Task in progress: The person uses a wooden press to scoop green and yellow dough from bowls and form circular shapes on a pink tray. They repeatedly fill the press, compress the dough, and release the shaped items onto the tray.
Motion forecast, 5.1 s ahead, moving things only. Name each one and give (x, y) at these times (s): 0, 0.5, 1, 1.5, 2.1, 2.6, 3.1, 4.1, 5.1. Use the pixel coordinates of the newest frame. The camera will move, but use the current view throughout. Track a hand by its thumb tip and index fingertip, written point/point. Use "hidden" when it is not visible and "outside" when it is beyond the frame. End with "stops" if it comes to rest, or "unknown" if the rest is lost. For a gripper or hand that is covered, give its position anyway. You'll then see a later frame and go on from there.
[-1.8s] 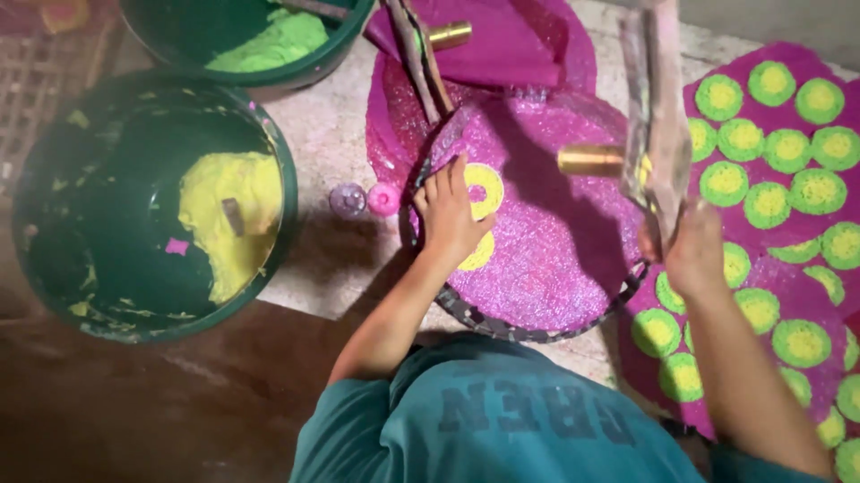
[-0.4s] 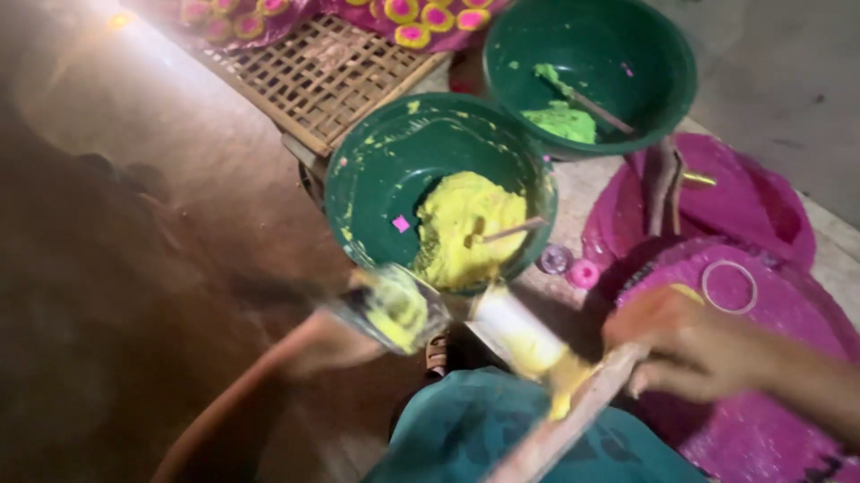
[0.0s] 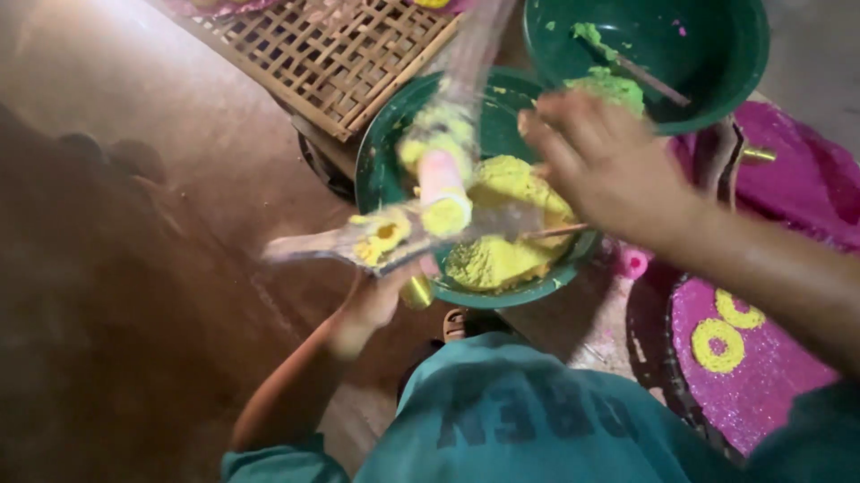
wooden dough press with brass barrel: (417, 215) (398, 199) (401, 201) (397, 183) (488, 208) (484, 215) (472, 208) (469, 208) (439, 156)
wooden spatula with yellow dough: (551, 232) (531, 203) (529, 234) (527, 264) hidden hidden (539, 249) (540, 228) (519, 179)
left hand: (428, 263)/(426, 235) (429, 204)/(399, 179) (432, 203)/(405, 177) (432, 202)/(390, 157) (509, 242)/(513, 196) (493, 245)/(494, 188) (477, 235)/(480, 183) (463, 225)/(469, 182) (455, 183)/(447, 145)
right hand: (561, 177)/(543, 143) (570, 199)/(574, 205) (525, 226)/(529, 226) (560, 266)/(540, 260) (567, 237)/(564, 231) (538, 254)/(538, 243) (617, 265)/(572, 242) (615, 253)/(597, 237) (542, 219)/(532, 192)

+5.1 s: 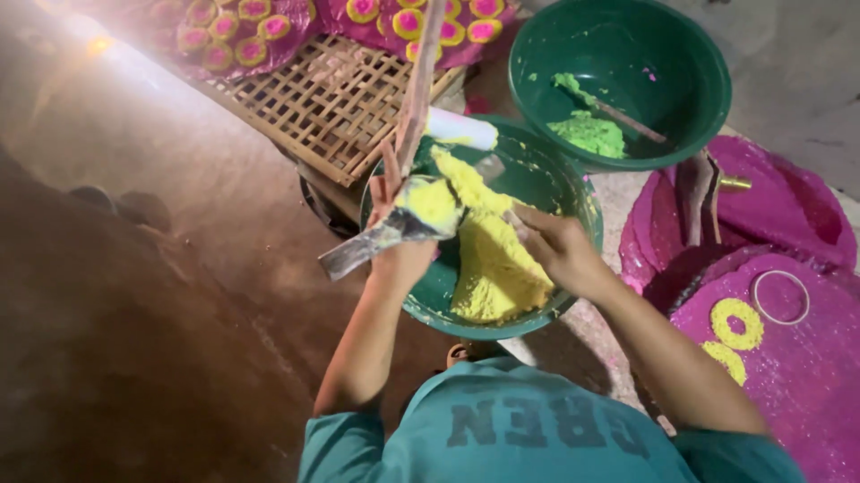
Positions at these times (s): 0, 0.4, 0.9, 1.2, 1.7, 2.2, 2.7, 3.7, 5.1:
wooden dough press with brass barrel: (419, 188) (398, 167) (626, 290) (678, 376) (769, 404) outside outside (762, 346) (817, 374)
wooden spatula with yellow dough: (494, 204) (470, 249) (500, 263) stops
round tray with pink liner: (773, 356) (773, 356) (773, 356) (773, 356) (781, 344) (726, 354) (752, 378) stops
thin white ring mold: (781, 297) (781, 297) (781, 297) (781, 297) (781, 297) (781, 297) (702, 333) (689, 343) (689, 343)
left hand: (436, 211)/(426, 177) (416, 188)/(389, 153) (567, 352)/(595, 321) (639, 394)/(643, 364) (743, 418)/(750, 401) (650, 271)/(655, 248) (642, 369)/(675, 344) (693, 245)/(717, 235) (729, 277)/(740, 278)
right hand: (520, 239)/(508, 214) (499, 271)/(487, 247) (752, 261)/(646, 195) (768, 440)/(775, 384) outside/(740, 445) outside outside/(810, 475) (827, 393)/(769, 426) outside/(847, 462)

